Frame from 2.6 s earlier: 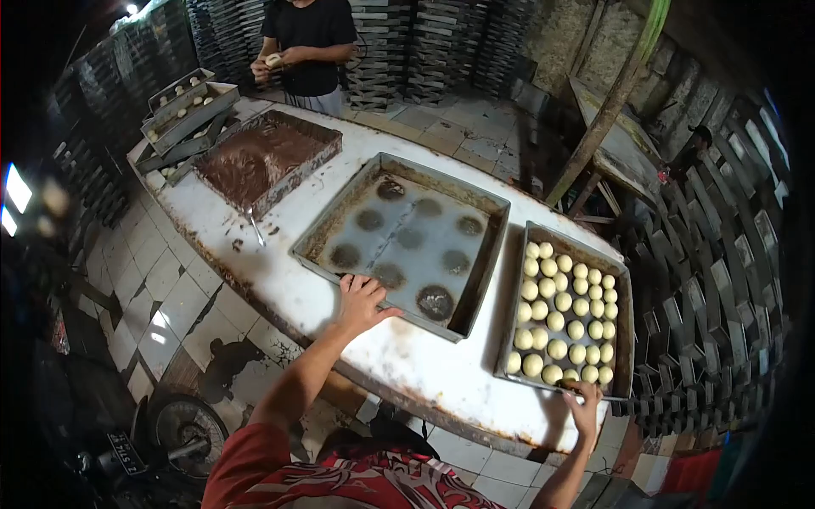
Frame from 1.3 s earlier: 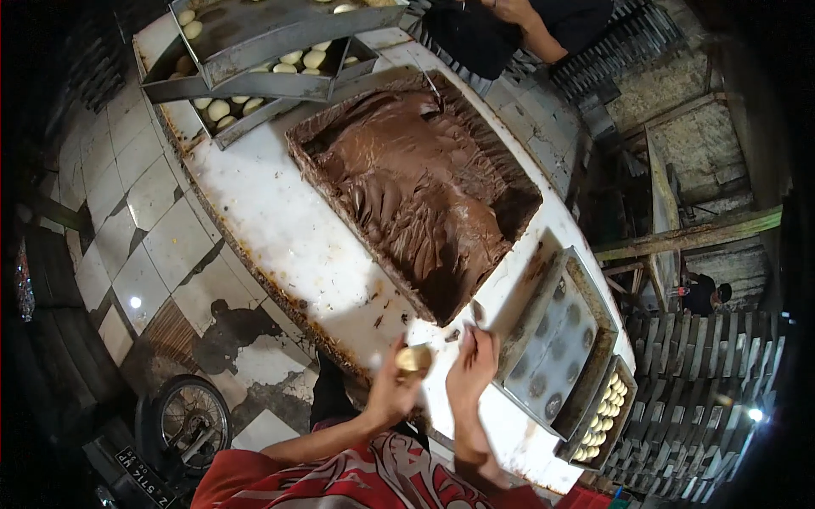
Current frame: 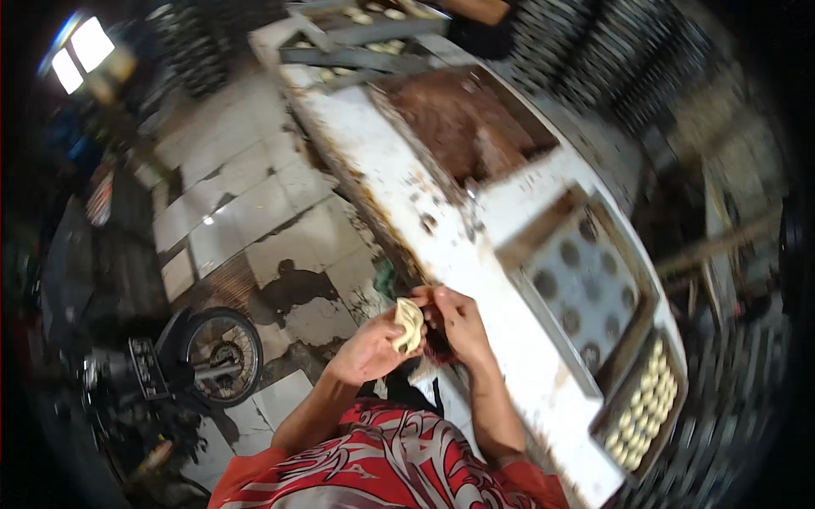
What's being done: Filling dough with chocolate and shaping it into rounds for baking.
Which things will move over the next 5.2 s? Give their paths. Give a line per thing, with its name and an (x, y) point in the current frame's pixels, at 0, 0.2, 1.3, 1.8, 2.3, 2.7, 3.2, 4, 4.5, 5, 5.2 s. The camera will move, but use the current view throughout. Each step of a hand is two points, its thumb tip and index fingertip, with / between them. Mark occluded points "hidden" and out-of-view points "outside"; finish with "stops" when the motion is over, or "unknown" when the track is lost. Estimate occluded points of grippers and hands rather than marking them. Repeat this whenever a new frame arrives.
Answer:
metal spoon: (472, 206) (472, 206) (472, 206) (472, 206) (472, 206) (472, 206) (482, 215) (463, 181) (477, 203) (477, 212) (477, 212)
pale dough ball: (407, 326) (432, 361) hidden (575, 329) (570, 316) stops
pale dough ball: (620, 422) (620, 422) (620, 422) (620, 422) (622, 415) (552, 410) (414, 242) (427, 180) (403, 217) (407, 340) (432, 397)
left hand: (399, 328)/(419, 303) (431, 359)/(443, 342) (551, 344)/(557, 327) (558, 355)/(555, 339) (548, 335)/(546, 319) (537, 395)/(543, 390) (423, 256)/(423, 243) (415, 185)/(435, 185) (388, 216)/(395, 194) (397, 335)/(412, 320) (423, 399)/(445, 379)
right hand: (435, 290)/(419, 297) (439, 381)/(443, 370) (569, 408)/(566, 414) (566, 333)/(576, 324) (616, 415)/(623, 409) (522, 439)/(532, 433) (474, 230)/(483, 229) (482, 195)/(484, 190) (477, 231)/(484, 219) (408, 377)/(409, 356) (438, 414)/(446, 396)

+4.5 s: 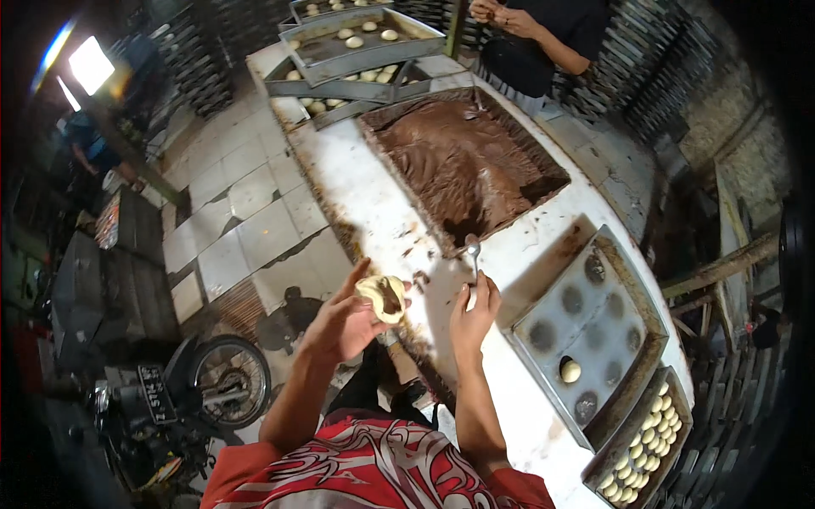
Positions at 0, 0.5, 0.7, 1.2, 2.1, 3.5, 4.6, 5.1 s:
metal spoon: (474, 258) (474, 268) (474, 268) (474, 268) (474, 268) (474, 268) (454, 251) (465, 266)
pale dough ball: (383, 298) (385, 422) (404, 479) (516, 503) (540, 480) (590, 406) stops
pale dough ball: (624, 463) (624, 463) (624, 463) (624, 463) (624, 463) (447, 440) (415, 283) (385, 317)
left hand: (366, 299)/(379, 263) (382, 403)/(398, 390) (402, 469)/(425, 452) (507, 492)/(521, 485) (502, 442)/(525, 431) (461, 455)/(471, 444) (390, 255)/(414, 254) (372, 332)/(366, 285)
right hand: (473, 288)/(481, 275) (391, 444)/(390, 429) (417, 480)/(424, 468) (506, 505)/(514, 500) (535, 477)/(544, 477) outside/(456, 503) (475, 269)/(474, 262) (473, 289)/(478, 278)

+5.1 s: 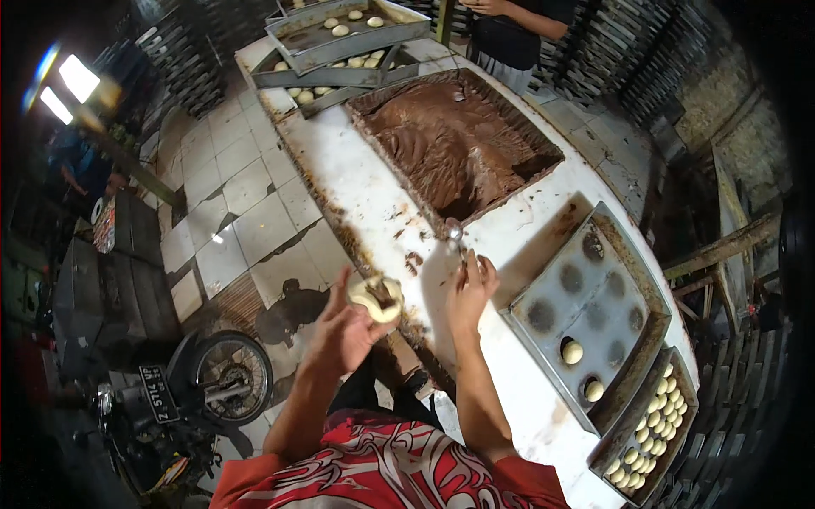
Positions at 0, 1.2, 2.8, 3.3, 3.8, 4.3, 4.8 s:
metal spoon: (458, 244) (463, 257) (463, 257) (463, 257) (466, 191) (438, 251) (464, 241)
pale dough ball: (377, 298) (558, 440) (546, 312) stops
pale dough ball: (613, 463) (613, 463) (617, 447) (448, 369) (439, 279) (425, 244) (394, 297)
left hand: (362, 312)/(356, 266) (551, 463)/(578, 443) (502, 459)/(510, 451) (435, 375)/(447, 351) (427, 297)/(437, 255) (396, 236)/(423, 230) (366, 295)/(390, 275)
right hand: (468, 268)/(472, 256) (580, 453)/(580, 445) (604, 458)/(615, 456) (481, 306)/(483, 299) (469, 204)/(471, 200) (462, 274)/(456, 261) (460, 267)/(463, 252)

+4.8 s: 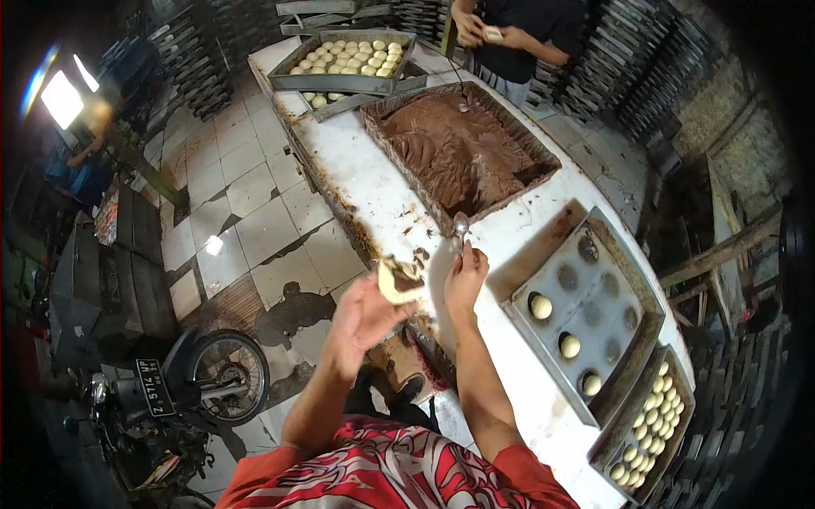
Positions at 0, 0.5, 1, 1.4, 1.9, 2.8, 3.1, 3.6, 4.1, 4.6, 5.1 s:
metal spoon: (461, 237) (458, 246) (458, 246) (458, 246) (458, 246) (458, 246) (458, 246) (458, 246) (458, 246) (462, 196) (449, 242)
pale dough ball: (399, 281) (425, 416) (516, 466) (563, 475) (532, 442) (597, 312) stops
pale dough ball: (622, 467) (622, 467) (622, 467) (622, 467) (622, 467) (622, 467) (622, 467) (606, 455) (430, 335) (436, 262) (417, 211)
left hand: (374, 279)/(395, 262) (407, 411)/(442, 390) (505, 460)/(526, 449) (560, 458)/(562, 460) (532, 430)/(547, 403) (487, 389)/(502, 382) (471, 410)/(490, 401) (548, 457)/(554, 450) (423, 340)/(435, 321) (436, 286)/(438, 258) (394, 221)/(415, 215)
right hand: (458, 262)/(460, 248) (446, 388)/(439, 391) (506, 479)/(518, 473) (547, 494)/(562, 484) (536, 441)/(537, 438) (583, 321)/(594, 310) (627, 383)/(635, 378) (586, 463)/(597, 461) (465, 265)/(477, 260) (466, 201)/(465, 198) (471, 260)/(465, 252)

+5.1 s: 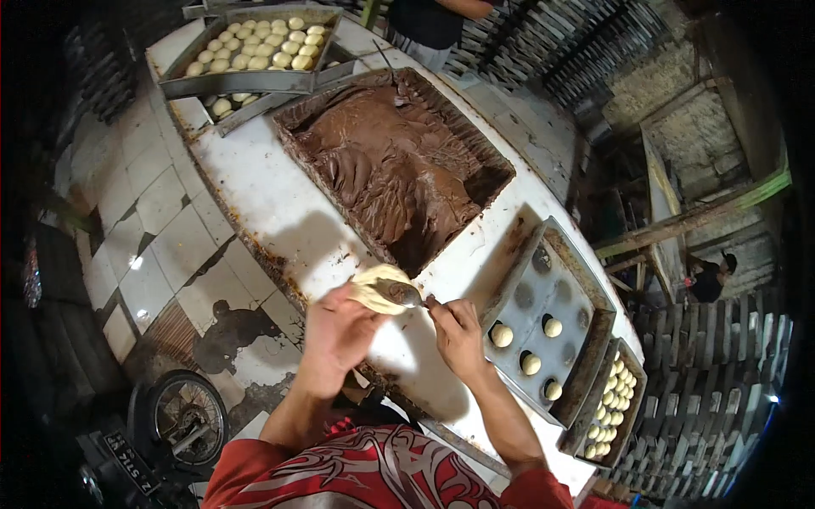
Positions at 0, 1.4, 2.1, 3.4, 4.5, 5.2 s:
metal spoon: (410, 298) (408, 285) (408, 285) (408, 285) (424, 273) (403, 250)
pale dough ball: (381, 289) (538, 452) (521, 460) (530, 296) stops
pale dough ball: (598, 413) (598, 413) hidden (588, 396) (376, 348) (348, 283)
left hand: (348, 293)/(372, 279) (528, 452)/(539, 443) (468, 391)/(478, 385) (410, 405)/(411, 396) (377, 362)/(379, 332) (337, 280)/(353, 272)
right hand: (437, 316)/(431, 309) (514, 467)/(521, 458) (514, 454)/(517, 450) (585, 394)/(587, 398) (419, 289)/(431, 284) (426, 270)/(421, 268)

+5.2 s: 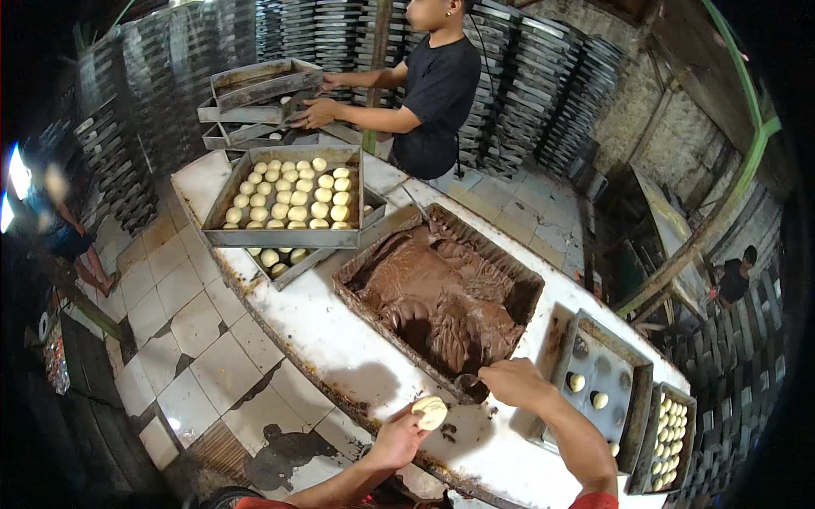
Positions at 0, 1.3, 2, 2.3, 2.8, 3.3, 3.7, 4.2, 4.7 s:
metal spoon: (474, 379) (490, 411) (490, 411) (490, 411) (490, 411) (490, 411) (490, 411) (490, 411) (501, 402)
pale dough ball: (429, 412) outside (585, 495) outside (586, 500) (624, 413) stops
pale dough ball: (654, 442) (654, 442) (654, 442) (654, 442) (654, 442) (654, 442) (656, 447) outside (449, 455)
left hand: (420, 412)/(431, 402) (581, 508)/(580, 490) (577, 504)/(588, 479) outside/(548, 493) outside/(528, 494) outside outside outside/(566, 501) (459, 461)/(450, 442)
right hand: (494, 389)/(489, 388) outside (597, 496)/(599, 486) (579, 507)/(578, 507) (580, 500)/(583, 493) (639, 412)/(642, 404) (646, 454)/(653, 452) (595, 486)/(577, 485) (491, 410)/(494, 407)

